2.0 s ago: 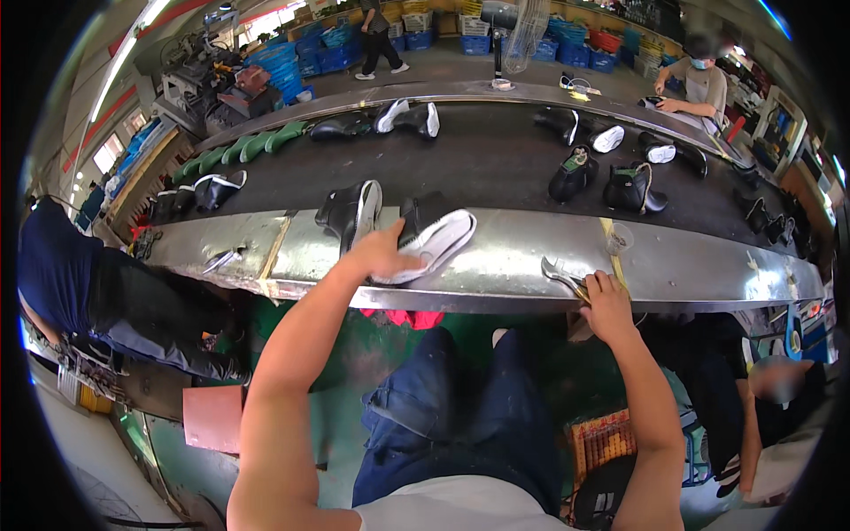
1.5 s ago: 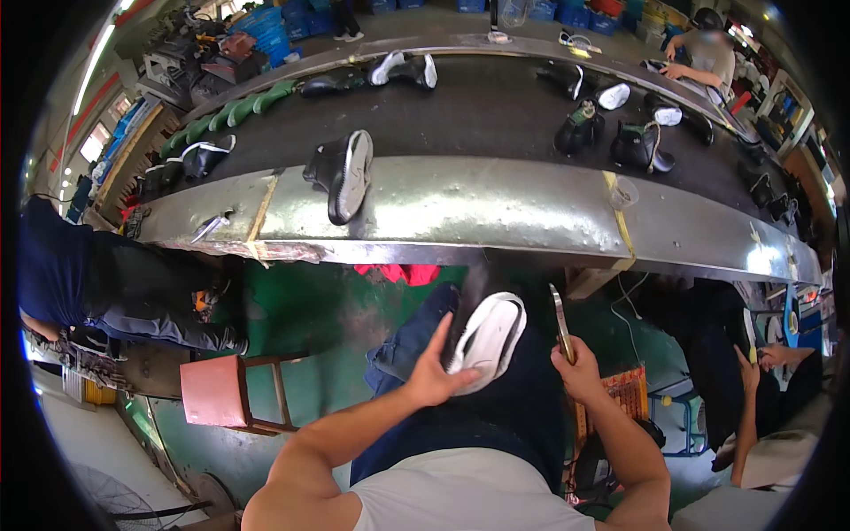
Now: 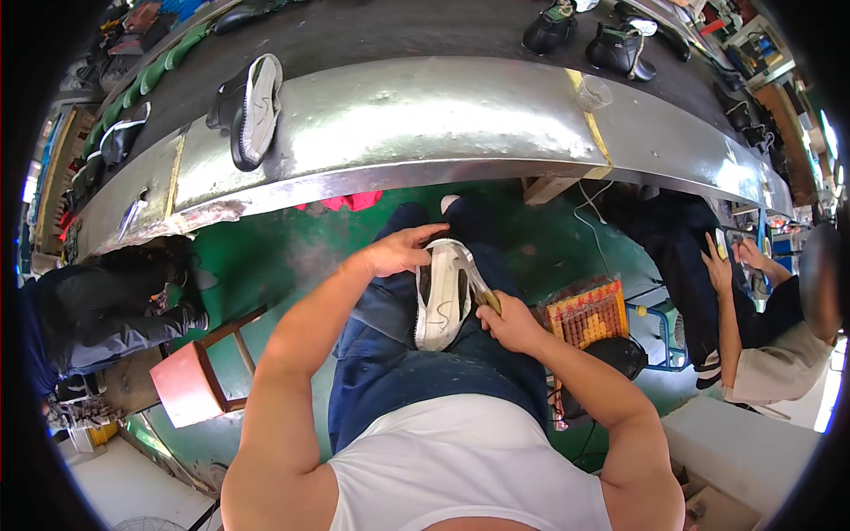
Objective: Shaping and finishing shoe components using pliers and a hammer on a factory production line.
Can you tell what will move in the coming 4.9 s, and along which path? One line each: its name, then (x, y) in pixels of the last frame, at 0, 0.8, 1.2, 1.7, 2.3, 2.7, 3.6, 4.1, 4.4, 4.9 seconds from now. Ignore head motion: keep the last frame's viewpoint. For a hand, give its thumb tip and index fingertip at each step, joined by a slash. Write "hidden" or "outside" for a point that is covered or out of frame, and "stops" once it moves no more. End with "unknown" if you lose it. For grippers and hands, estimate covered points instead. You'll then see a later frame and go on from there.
black ankle boot with white insole on a green last: (441, 295) (448, 293) (452, 291) (462, 291) (459, 284) (461, 287) (463, 291) (459, 283) (456, 260) (469, 286)
metal lasting pliers with yellowish handles: (478, 283) (482, 275) (490, 314) (476, 305) (476, 318) (487, 285) (478, 277) (500, 283) (526, 281) (502, 308)
left hand: (436, 257)/(450, 227) (450, 255)/(448, 229) (437, 308)/(434, 263) (450, 327)/(425, 282) (427, 283)/(426, 275) (441, 292)/(431, 267) (454, 312)/(442, 271) (447, 327)/(436, 269) (467, 257)/(456, 211) (448, 302)/(445, 287)
right hand: (479, 308)/(483, 310) (488, 296)/(494, 308) (508, 342)/(506, 328) (514, 321)/(512, 306) (496, 339)/(496, 322) (508, 300)/(505, 283) (491, 293)/(501, 302) (512, 306)/(511, 318) (534, 290)/(519, 301) (518, 340)/(514, 326)

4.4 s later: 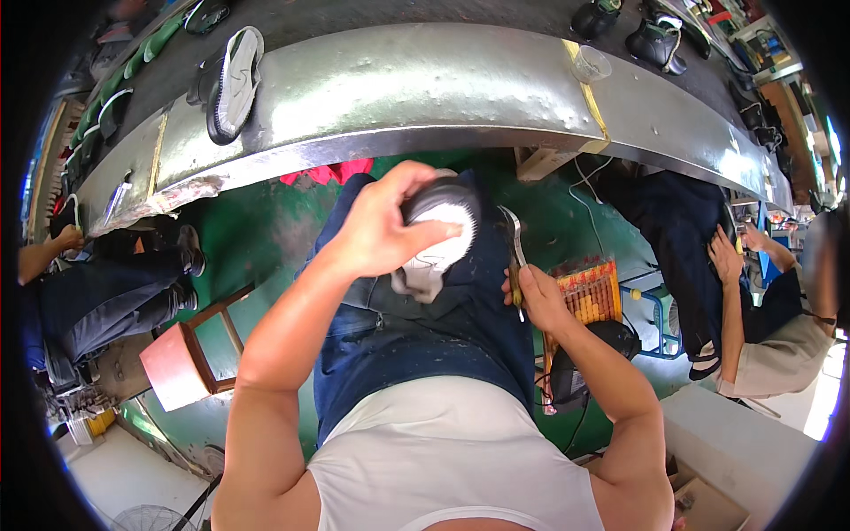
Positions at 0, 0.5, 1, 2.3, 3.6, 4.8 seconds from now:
black ankle boot with white insole on a green last: (436, 232) (454, 261) (462, 262) (448, 261) (450, 264) (449, 256)
metal lasting pliers with yellowish handles: (514, 258) (489, 285) (485, 280) (474, 260) (482, 222) (466, 295)
left hand: (448, 229)/(436, 181) (431, 278)/(429, 262) (443, 288)/(441, 285) (442, 265)/(420, 226) (442, 264)/(449, 229) (445, 303)/(415, 240)
right hand: (522, 266)/(507, 278) (505, 320)/(501, 304) (509, 307)/(518, 300) (478, 286)/(481, 297) (492, 230)/(487, 250) (478, 303)/(487, 298)

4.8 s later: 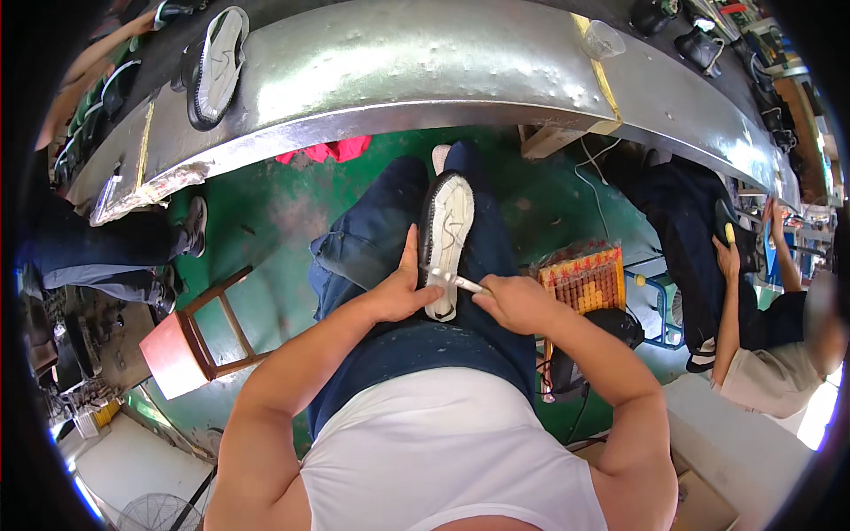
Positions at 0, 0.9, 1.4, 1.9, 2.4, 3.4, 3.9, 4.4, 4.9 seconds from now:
black ankle boot with white insole on a green last: (446, 242) (380, 156) (361, 151) (375, 199) (428, 254) (431, 258) (430, 259) stops
metal lasting pliers with yellowish handles: (464, 283) (516, 229) (477, 255) (482, 289) (495, 280) (497, 256) (496, 281) (493, 300) (507, 319)
left hand: (441, 291)/(410, 224) (325, 120)/(400, 116) (316, 123)/(379, 113) (346, 196)/(384, 166) (425, 215)/(439, 231) (435, 218)/(445, 239) stops
right hand: (476, 292)/(485, 286) (520, 272)/(512, 247) (503, 288)/(503, 234) (501, 325)/(498, 280) (504, 317)/(511, 316) (527, 283)/(530, 275) (507, 318)/(511, 321) (491, 323)/(486, 327) (510, 355)/(518, 359)

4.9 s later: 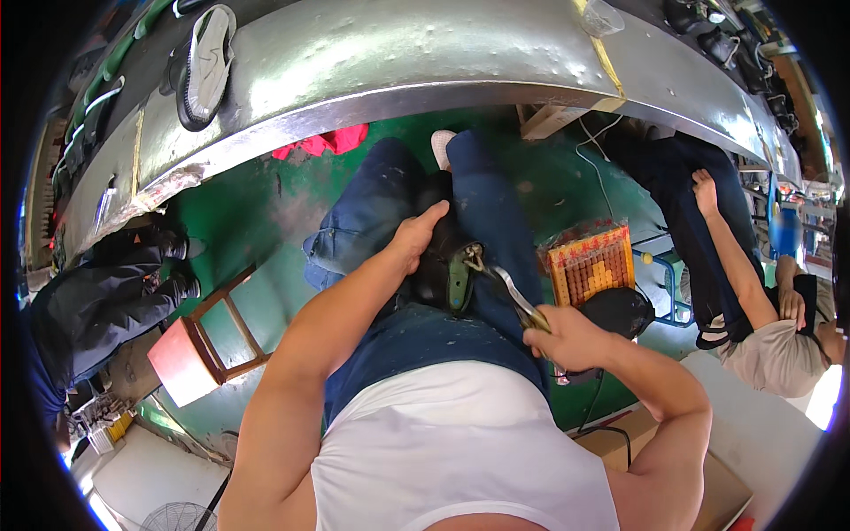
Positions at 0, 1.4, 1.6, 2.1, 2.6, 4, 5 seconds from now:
black ankle boot with white insole on a green last: (441, 250) (440, 245) (436, 236) hidden outside outside outside
black ankle boot with white insole: (202, 66) (202, 66) (202, 66) (202, 66) (202, 66) (439, 238) (420, 251)
metal lasting pliers with yellowish handles: (519, 300) (538, 301) (534, 285) (515, 43) (501, 32) (507, 90) (466, 240)
left hand: (444, 200)/(452, 220) (442, 196)/(449, 218) (430, 197)/(440, 210) (210, 63)/(304, 41) outside (440, 236)/(410, 204) (415, 212)/(417, 177)
right hand: (524, 337)/(532, 341) (564, 333)/(559, 314) (559, 316)/(548, 288) (538, 83)/(540, 54) (525, 55)/(531, 27) (507, 132)/(516, 120) (465, 273)/(464, 277)

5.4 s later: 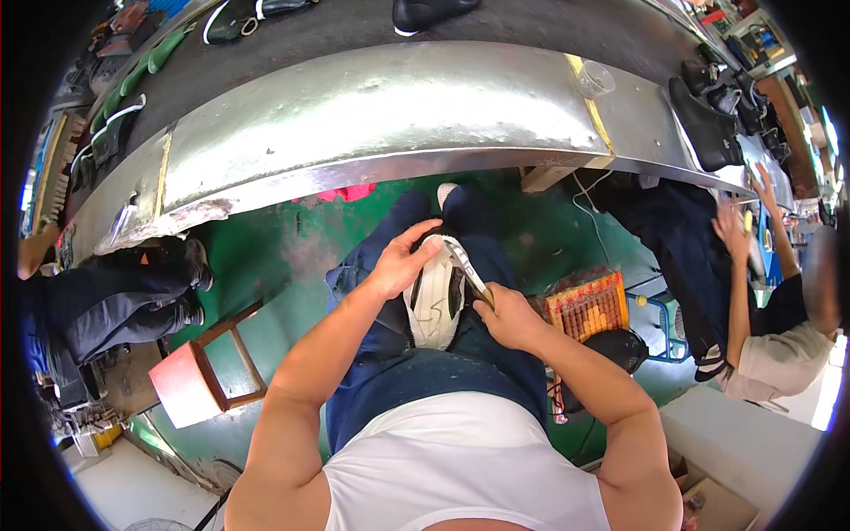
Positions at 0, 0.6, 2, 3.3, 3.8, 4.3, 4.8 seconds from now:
black ankle boot with white insole: (434, 291) (441, 288) (461, 281) (450, 280) stops
metal lasting pliers with yellowish handles: (469, 272) (489, 264) (472, 294) (486, 252) (467, 272) (461, 263) (456, 294)
left hand: (439, 244)/(441, 223) (429, 267)/(424, 250) (450, 318)/(421, 266) (445, 288)/(443, 251) (431, 297)/(410, 270) (438, 301)/(416, 274) (438, 311)/(417, 273)
right hand: (478, 300)/(485, 298) (489, 295)/(498, 299) (513, 313)/(507, 299) (492, 274)/(502, 270) (478, 296)/(488, 296) (472, 281)/(483, 285) (470, 307)/(485, 308)

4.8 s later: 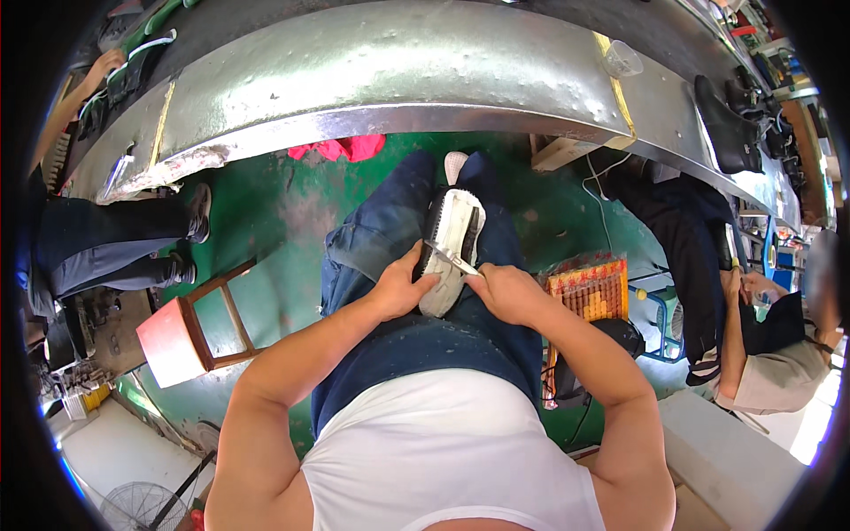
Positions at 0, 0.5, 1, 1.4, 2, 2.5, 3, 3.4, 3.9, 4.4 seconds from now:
black ankle boot with white insole: (450, 250) (451, 233) (438, 242) (460, 256) (470, 262) (467, 256) stops
metal lasting pliers with yellowish handles: (457, 262) (480, 240) (535, 250) (500, 284) (498, 268) (498, 276) (512, 266) (505, 261) (514, 266) (501, 220)
left hand: (436, 279)/(417, 237) (425, 279)/(417, 219) (486, 172)/(475, 171) (435, 226)/(444, 228) (443, 250)/(443, 234) (457, 282)/(448, 229) (469, 278)/(453, 217) (464, 270)/(447, 217) (466, 260)/(481, 223) (468, 257)/(461, 209)
right hand: (470, 276)/(485, 280) (490, 264)/(488, 275) (526, 279)/(518, 271) (513, 318)/(508, 304) (524, 294)/(541, 295) (520, 284)/(516, 269) (536, 283)/(533, 243) (512, 285)/(515, 277) (522, 288)/(512, 294) (512, 236)/(517, 256)

